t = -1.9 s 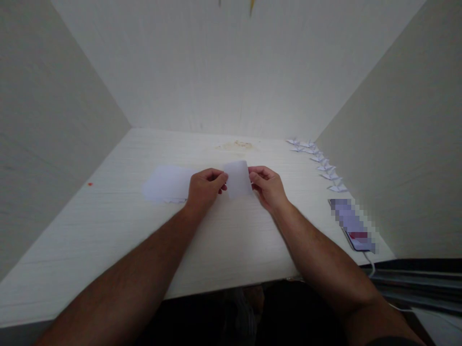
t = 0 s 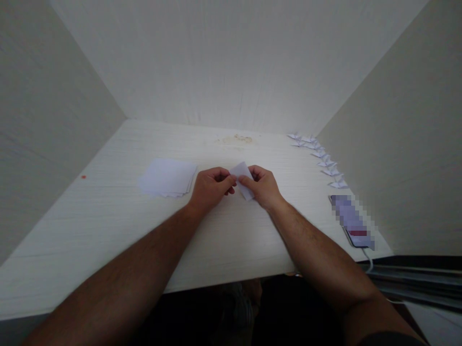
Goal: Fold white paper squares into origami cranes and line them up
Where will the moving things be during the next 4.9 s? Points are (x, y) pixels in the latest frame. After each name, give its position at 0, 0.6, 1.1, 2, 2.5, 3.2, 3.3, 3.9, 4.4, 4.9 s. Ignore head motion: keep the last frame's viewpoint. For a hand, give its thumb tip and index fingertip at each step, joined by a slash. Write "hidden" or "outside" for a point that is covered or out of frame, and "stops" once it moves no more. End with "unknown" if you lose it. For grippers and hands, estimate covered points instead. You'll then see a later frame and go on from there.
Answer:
white paper square: (243, 179) (243, 180) (243, 179) (244, 179) (244, 179) (245, 191) (244, 193) (243, 189) (236, 182) (232, 176)
left hand: (237, 177)/(234, 183) (237, 177)/(234, 183) (237, 177)/(234, 183) (236, 177)/(233, 183) (236, 178)/(234, 183) (236, 183)/(232, 189) (236, 184)/(231, 189) (235, 181)/(227, 184) (228, 175)/(221, 180) (222, 170)/(215, 175)
right hand: (238, 176)/(241, 177) (237, 177)/(240, 177) (237, 177)/(240, 178) (237, 178)/(240, 178) (236, 178)/(239, 178) (240, 175)/(244, 179) (242, 174)/(246, 178) (242, 173)/(245, 180) (239, 181)/(240, 181) (240, 180)/(243, 188)

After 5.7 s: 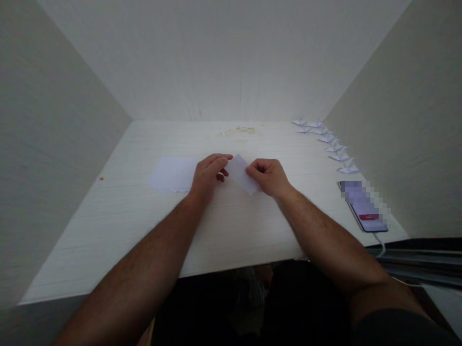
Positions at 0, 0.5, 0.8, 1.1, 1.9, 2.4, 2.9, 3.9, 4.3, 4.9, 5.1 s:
white paper square: (242, 174) (241, 187) (235, 184) (233, 190) (242, 182) (243, 183) (243, 183) (240, 173) (241, 172) (234, 170) (238, 172)
left hand: (229, 161)/(232, 161) (237, 168)/(235, 173) (231, 164)/(227, 169) (235, 171)/(231, 174) (241, 174)/(240, 175) (242, 175)/(241, 176) (241, 175)/(240, 177) (235, 165)/(235, 169) (234, 164)/(235, 167) (225, 162)/(227, 166) (232, 165)/(233, 169)
right hand: (245, 169)/(249, 177) (240, 178)/(247, 186) (246, 179)/(236, 172) (242, 191)/(239, 187) (247, 176)/(249, 179) (246, 175)/(249, 179) (245, 175)/(249, 179) (239, 171)/(243, 164) (242, 164)/(247, 170) (249, 159)/(250, 165) (244, 165)/(247, 172)

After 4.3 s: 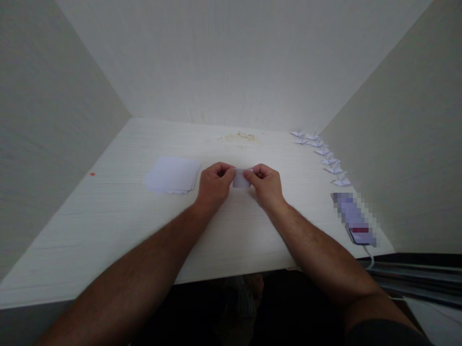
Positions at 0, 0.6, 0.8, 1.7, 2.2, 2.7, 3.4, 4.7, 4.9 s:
white paper square: (240, 178) (234, 175) (238, 178) (237, 177) (238, 173) (239, 189) (236, 189) (240, 182) (242, 181)
left hand: (235, 170)/(235, 173) (226, 167)/(227, 171) (233, 171)/(233, 174) (230, 169)/(230, 174) (229, 169)/(228, 172) (244, 178)/(241, 180) (241, 176)/(237, 179) (235, 169)/(237, 174) (237, 173)/(238, 174)
right hand: (242, 170)/(247, 176) (250, 166)/(250, 171) (244, 171)/(246, 178) (240, 177)/(244, 186) (244, 175)/(246, 183) (242, 183)/(248, 190) (240, 181)/(253, 192) (248, 174)/(256, 187) (249, 174)/(255, 188)

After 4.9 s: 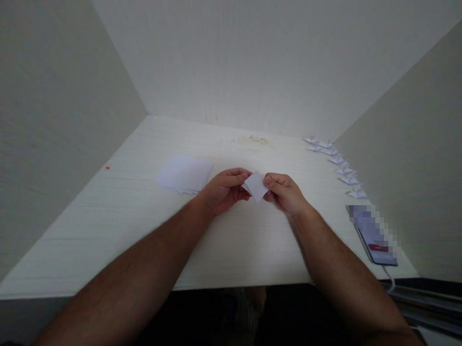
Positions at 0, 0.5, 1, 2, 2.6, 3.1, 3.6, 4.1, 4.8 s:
white paper square: (256, 185) (251, 185) (255, 187) (251, 192) (249, 193) (249, 195) (249, 194) (250, 191) (250, 190)
left hand: (252, 177)/(253, 178) (246, 177)/(250, 174) (248, 180)/(250, 182) (247, 182)/(245, 187) (248, 181)/(245, 184) (253, 182)/(249, 185) (251, 181)/(249, 186) (254, 184)/(250, 188) (251, 186)/(250, 191)
right hand: (264, 178)/(268, 193) (249, 191)/(251, 175) (260, 180)/(257, 183) (257, 184)/(250, 179) (258, 188)/(252, 187) (260, 188)/(253, 186) (255, 184)/(257, 183) (252, 187)/(258, 191) (257, 181)/(259, 189)

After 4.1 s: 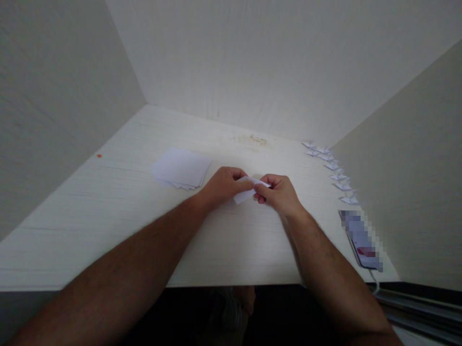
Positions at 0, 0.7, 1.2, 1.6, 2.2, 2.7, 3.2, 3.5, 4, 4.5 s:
white paper square: (249, 190) (249, 189) (249, 191) (248, 191) (251, 201) (250, 200) (246, 189) (248, 179) (259, 185) (259, 186)
left hand: (253, 184)/(248, 188) (251, 186)/(248, 190) (251, 189)/(247, 193) (249, 189)/(245, 193) (255, 199)/(245, 203) (254, 196)/(246, 200) (250, 177)/(242, 184) (248, 174)/(254, 166) (253, 186)/(249, 187) (248, 184)/(247, 188)
right hand: (251, 186)/(256, 190) (256, 181)/(258, 189) (255, 185)/(259, 191) (255, 186)/(263, 193) (253, 193)/(257, 195) (252, 189)/(256, 195) (257, 182)/(263, 192) (261, 181)/(265, 190) (258, 179)/(259, 184) (256, 182)/(259, 188)

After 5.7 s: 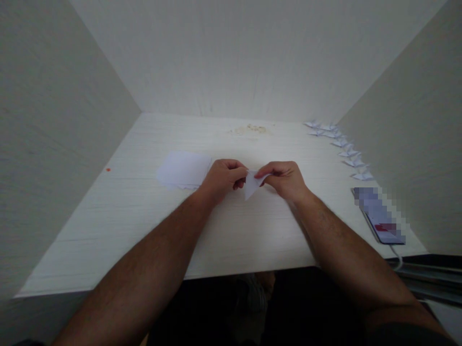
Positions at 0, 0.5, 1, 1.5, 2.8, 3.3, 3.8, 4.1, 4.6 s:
white paper square: (253, 183) (252, 183) (252, 182) (252, 182) (255, 181) (257, 178) (257, 178) (254, 176) (248, 164)
left hand: (250, 172)/(247, 177) (252, 173)/(247, 178) (251, 173)/(247, 178) (254, 174)/(248, 179) (258, 177)/(252, 183) (262, 178)/(249, 186) (259, 180)/(248, 186) (257, 177)/(245, 181) (247, 166)/(242, 170)
right hand: (260, 178)/(256, 177) (256, 177)/(260, 171) (255, 177)/(261, 169) (255, 177)/(261, 170) (256, 174)/(260, 177) (256, 170)/(260, 174) (254, 171)/(259, 176) (252, 171)/(262, 179) (260, 160)/(270, 172)

